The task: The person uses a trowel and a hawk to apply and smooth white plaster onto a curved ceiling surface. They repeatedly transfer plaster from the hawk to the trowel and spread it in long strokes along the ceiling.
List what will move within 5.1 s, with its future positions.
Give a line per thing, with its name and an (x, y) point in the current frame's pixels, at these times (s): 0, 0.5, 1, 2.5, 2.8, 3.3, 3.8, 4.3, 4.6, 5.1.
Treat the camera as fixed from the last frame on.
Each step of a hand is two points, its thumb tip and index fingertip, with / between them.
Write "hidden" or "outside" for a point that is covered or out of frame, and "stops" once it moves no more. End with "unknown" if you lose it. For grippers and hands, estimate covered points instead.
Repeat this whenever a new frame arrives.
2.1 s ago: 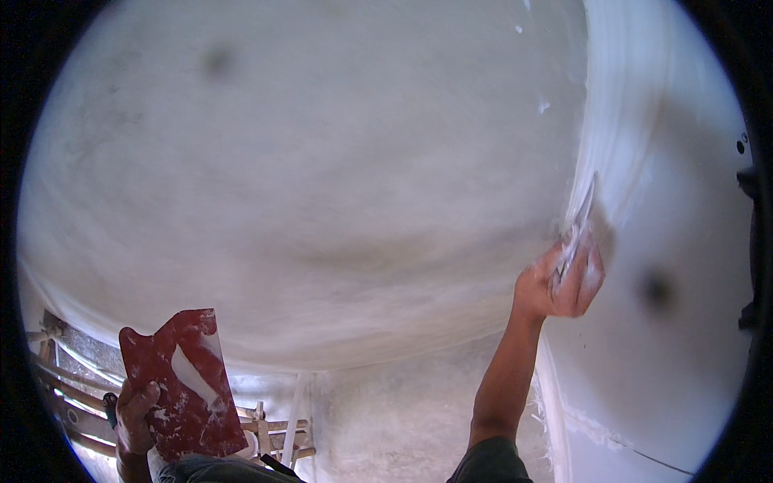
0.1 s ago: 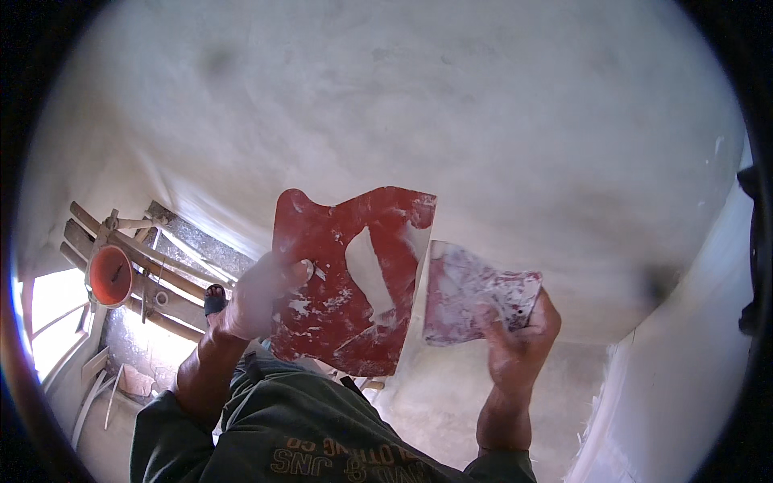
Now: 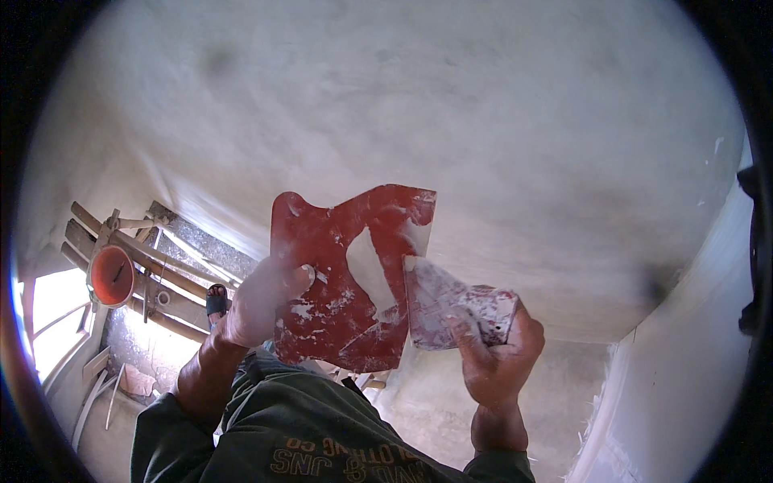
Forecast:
large red plastic scraper: (348, 278) (344, 290) (344, 297) (301, 271) stops
small plaster-covered scraper: (457, 305) (432, 294) (493, 277) (710, 169) (676, 178) (695, 175) (714, 234) (722, 139) (726, 152) (710, 168)
left hand: (299, 272)/(310, 255) (316, 288)/(338, 267) (306, 299)/(334, 268) (262, 266)/(283, 244) (263, 265)/(280, 245) (262, 263)/(278, 246) (264, 263)/(281, 246) stops
right hand: (459, 318)/(471, 300) (440, 305)/(455, 283) (496, 293)/(514, 289) (712, 186)/(728, 169) (671, 188)/(689, 166) (691, 188)/(709, 160) (713, 235)/(721, 238) (725, 144)/(736, 147) (727, 163)/(738, 153) (701, 170)/(715, 147)

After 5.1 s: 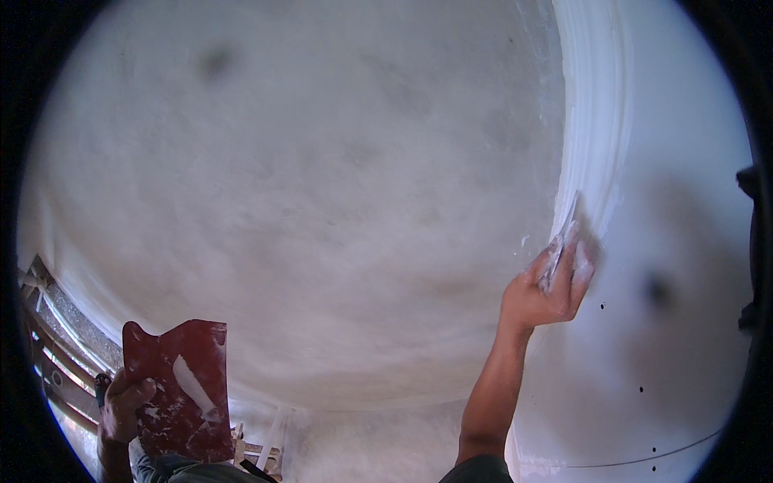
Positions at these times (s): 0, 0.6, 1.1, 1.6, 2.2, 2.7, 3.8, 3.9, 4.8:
large red plastic scraper: (180, 390) (179, 390) (173, 382) (105, 356) (74, 314) (137, 344) (68, 365) (70, 370) (74, 398)
small plaster-covered scraper: (560, 244) (549, 233) (223, 393) (227, 401) (221, 410) (305, 452) (132, 480) (135, 466) (149, 462)
left hand: (144, 387)/(154, 361) (143, 385)/(151, 360) (131, 357)/(152, 345) (90, 317)/(101, 314) (71, 254)/(78, 269) (114, 302)/(129, 304) unknown
right hand: (550, 247)/(568, 224) (542, 244)/(562, 224) (241, 397)/(246, 373) (225, 410)/(236, 393) (224, 414)/(231, 408) (301, 459)/(304, 456) unknown

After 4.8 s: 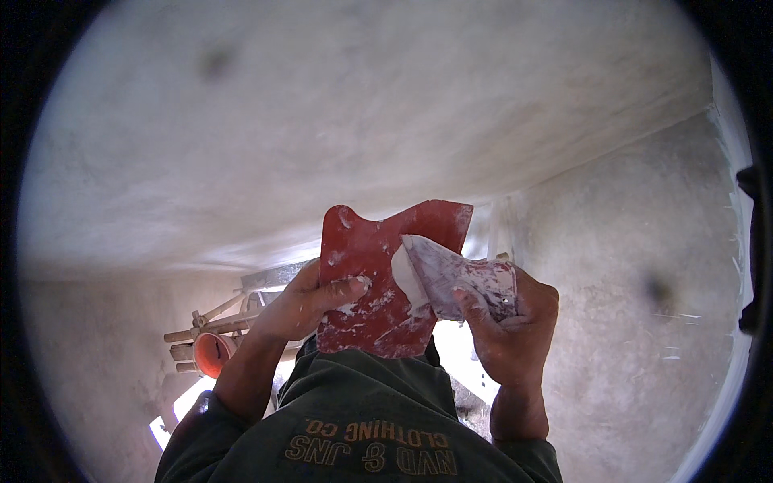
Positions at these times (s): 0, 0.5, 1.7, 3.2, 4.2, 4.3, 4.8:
large red plastic scraper: (384, 280) (423, 241) (487, 173) (504, 182) (582, 142) (578, 144) (525, 173)
small plaster-covered scraper: (454, 283) (549, 184) hidden hidden (615, 119) (616, 118) hidden
left hand: (357, 281)/(371, 263) (400, 245)/(398, 226) (468, 181)/(469, 179) (482, 184)/(476, 178) (576, 145)/(565, 137) (574, 153)/(560, 137) (507, 185)/(493, 167)
right hand: (462, 296)/(467, 278) (545, 190)/(549, 174) unknown

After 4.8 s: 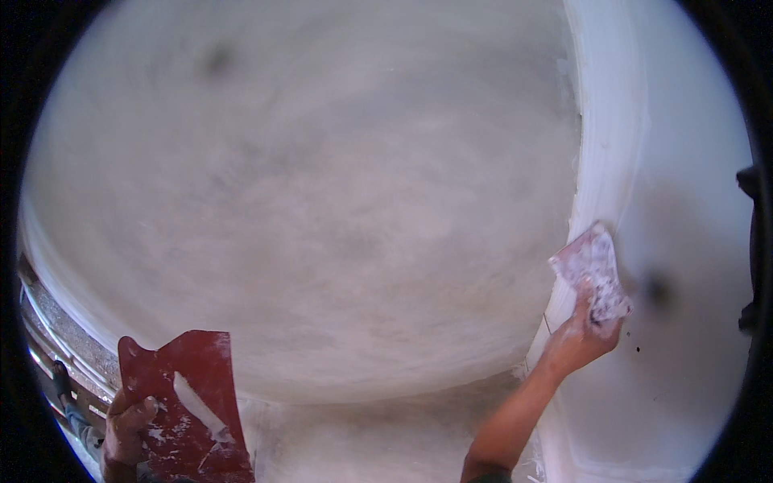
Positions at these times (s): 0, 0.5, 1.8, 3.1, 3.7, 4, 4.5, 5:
large red plastic scraper: (185, 408) (190, 409) (188, 414) (288, 449) (263, 444) (242, 449) (245, 452) (249, 456)
small plaster-covered scraper: (591, 272) (606, 202) (565, 199) (366, 441) (552, 337) (613, 282) (624, 262) (617, 284)
left hand: (147, 406)/(154, 375) (155, 407)/(160, 376) (151, 407)/(156, 377) (271, 455)/(272, 422) (228, 454)/(226, 413) (213, 455)/(214, 423) (217, 455)/(211, 423) (222, 463)/(216, 428)
right hand: (589, 280)/(599, 286) (604, 213)/(624, 203) (556, 215)/(568, 209) (369, 446)/(377, 431) (544, 343)/(555, 348) (612, 293)/(623, 293) (624, 269)/(640, 264) (608, 289)/(616, 289)

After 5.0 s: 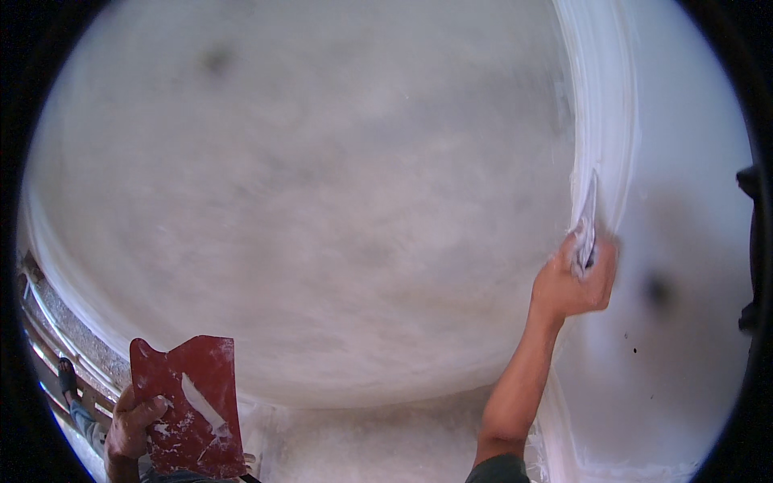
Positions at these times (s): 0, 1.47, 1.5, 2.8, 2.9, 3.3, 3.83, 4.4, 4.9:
large red plastic scraper: (188, 405) (229, 413) (232, 418) (220, 404) (231, 411) (213, 395) (190, 400) (198, 395) (201, 394)
small plaster-covered scraper: (586, 227) (353, 391) (334, 398) (286, 430) (299, 423) (526, 312) (566, 275) (554, 275) (538, 266)
left hand: (160, 405)/(164, 376) (177, 394)/(197, 376) (180, 393)/(199, 377) (192, 413)/(198, 377) (204, 423)/(210, 387) (187, 404)/(195, 371) (166, 401)/(167, 377) (171, 397)/(171, 371) (170, 395)/(173, 366)
right hand: (575, 233)/(585, 233) (379, 391)/(385, 348) (361, 397)/(365, 356) (286, 449)/(285, 431) (299, 441)/(298, 424) (519, 319)/(526, 316) (565, 277)/(576, 277) (550, 277)/(561, 269) (536, 271)/(546, 255)

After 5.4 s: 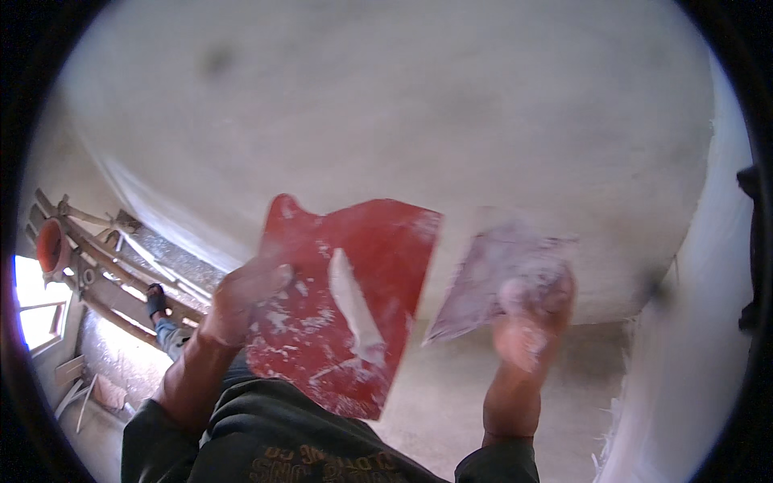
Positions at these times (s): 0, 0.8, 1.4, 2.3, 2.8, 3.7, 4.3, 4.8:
large red plastic scraper: (338, 302) (304, 291) (290, 330) (290, 331) (292, 327) (296, 329) (298, 291) (318, 321)
small plaster-covered scraper: (501, 275) (394, 334) (718, 252) (724, 200) (695, 197) (425, 341) (440, 354) (385, 340)
left hand: (271, 269)/(284, 260) (255, 279)/(270, 254) (246, 324)/(268, 288) (249, 322)/(264, 292) (252, 320)/(266, 290) (248, 296)/(272, 276) (246, 266)/(258, 256) (293, 303)/(305, 298)
right hand: (511, 282)/(547, 246) (399, 361)/(392, 339) (715, 246)/(720, 248) (728, 207)/(735, 201) (691, 208)/(702, 182) (435, 357)/(457, 316) (438, 358)/(460, 343) (391, 349)/(405, 327)

